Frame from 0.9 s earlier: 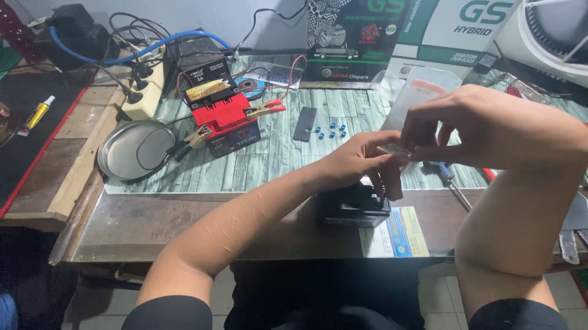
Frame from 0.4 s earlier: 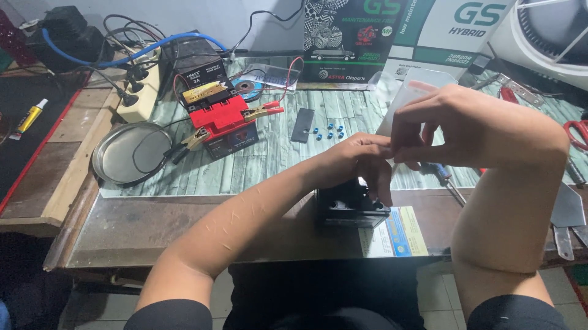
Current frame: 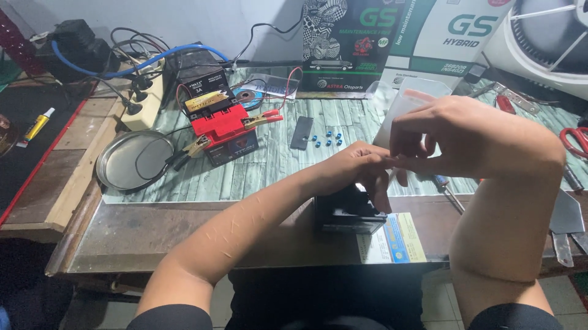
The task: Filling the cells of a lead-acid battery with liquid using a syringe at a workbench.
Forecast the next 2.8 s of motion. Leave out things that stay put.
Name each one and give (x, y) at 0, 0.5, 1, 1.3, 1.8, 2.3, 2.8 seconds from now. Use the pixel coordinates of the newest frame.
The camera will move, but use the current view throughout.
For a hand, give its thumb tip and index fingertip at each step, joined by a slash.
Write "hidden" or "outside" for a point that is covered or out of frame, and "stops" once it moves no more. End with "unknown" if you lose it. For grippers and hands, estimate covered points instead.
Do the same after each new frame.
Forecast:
clear plastic syringe: (390, 171) (385, 174) (383, 180) (386, 179) (386, 178) (387, 176) (390, 170)
left hand: (386, 155)/(408, 173) (382, 157)/(398, 177) (380, 156)/(399, 174) (384, 161)/(396, 179) (389, 163)/(393, 182) stops
right hand: (394, 165)/(408, 165) (397, 160)/(407, 164) (388, 161)/(403, 161) (395, 161)/(409, 163) (399, 160)/(409, 147) (401, 155)/(402, 124) (409, 136)/(427, 121)

